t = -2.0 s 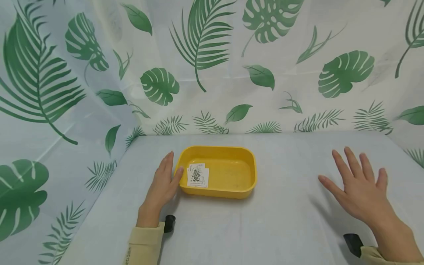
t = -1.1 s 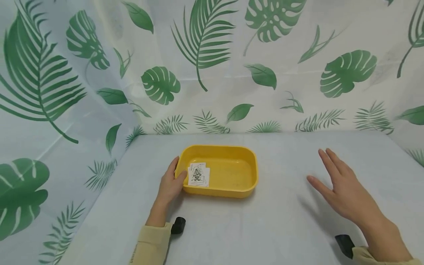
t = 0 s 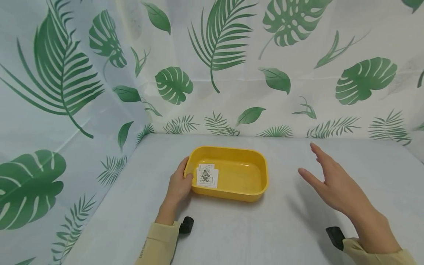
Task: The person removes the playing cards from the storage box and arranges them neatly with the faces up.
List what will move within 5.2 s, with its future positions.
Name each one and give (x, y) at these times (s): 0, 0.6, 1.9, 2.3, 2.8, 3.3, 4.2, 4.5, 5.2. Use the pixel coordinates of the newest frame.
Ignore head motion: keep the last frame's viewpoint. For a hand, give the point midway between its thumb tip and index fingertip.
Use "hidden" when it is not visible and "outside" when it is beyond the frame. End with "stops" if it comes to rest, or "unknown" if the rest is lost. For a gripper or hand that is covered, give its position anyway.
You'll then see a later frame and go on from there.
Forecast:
right hand: (310, 156) (294, 149) (259, 139) (244, 139) (228, 142) (217, 145) (208, 159) (209, 163) (211, 176)

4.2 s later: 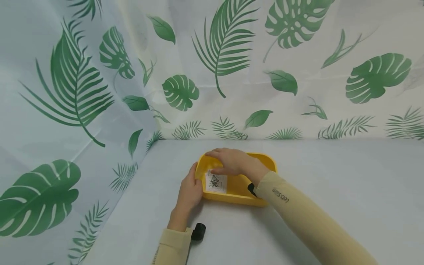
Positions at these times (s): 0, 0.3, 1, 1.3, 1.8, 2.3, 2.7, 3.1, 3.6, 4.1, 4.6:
black-and-white joker card: (214, 180) (214, 180) (214, 180) (216, 181) (217, 182) (217, 182) (218, 179) (221, 173) (230, 166) (243, 161) (264, 158)
right hand: (215, 163) (217, 168) (219, 180) (220, 181) (223, 181) (223, 183) (223, 181) (226, 173) (235, 166) (248, 160) (268, 158)

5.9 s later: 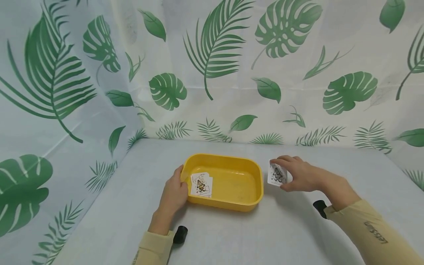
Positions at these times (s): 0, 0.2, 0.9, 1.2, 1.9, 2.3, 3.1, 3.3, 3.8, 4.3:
black-and-white joker card: (277, 174) (277, 177) (273, 182) stops
right hand: (280, 175) (279, 179) (276, 184) (276, 186) (276, 186) (276, 181) (278, 164) (276, 158) (268, 153) (255, 149)

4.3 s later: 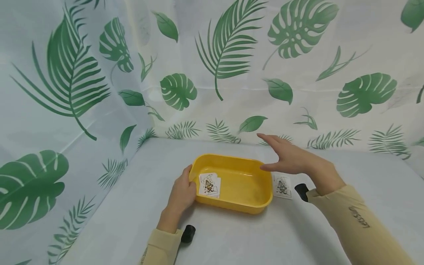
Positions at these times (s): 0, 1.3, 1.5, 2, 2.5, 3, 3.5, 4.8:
colored joker card: (209, 185) (209, 185) (209, 185) (209, 185) (208, 186) (209, 185) (209, 183) (223, 171)
right hand: (265, 151) (219, 161) (215, 167) (212, 183) (212, 184) (213, 185) (214, 182) (229, 171)

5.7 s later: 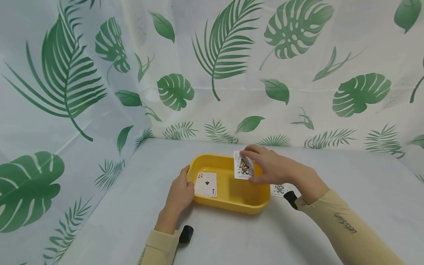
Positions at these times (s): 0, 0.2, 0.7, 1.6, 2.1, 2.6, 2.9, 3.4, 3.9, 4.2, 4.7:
colored joker card: (244, 166) (250, 163) (282, 158) (303, 183) (302, 189) stops
right hand: (251, 165) (257, 163) (288, 161) (308, 186) (307, 192) (307, 192) (307, 189) (309, 181) (311, 169) (300, 160) (282, 151)

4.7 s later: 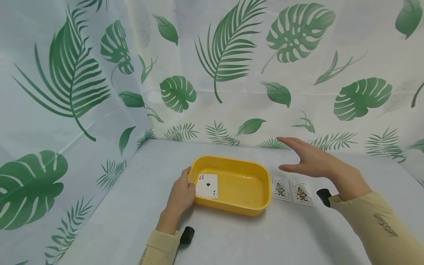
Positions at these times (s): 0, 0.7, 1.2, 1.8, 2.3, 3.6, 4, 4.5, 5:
right hand: (283, 153) (267, 150) (247, 152) (232, 158) (223, 163) (216, 179) (216, 184) (217, 185) (218, 188)

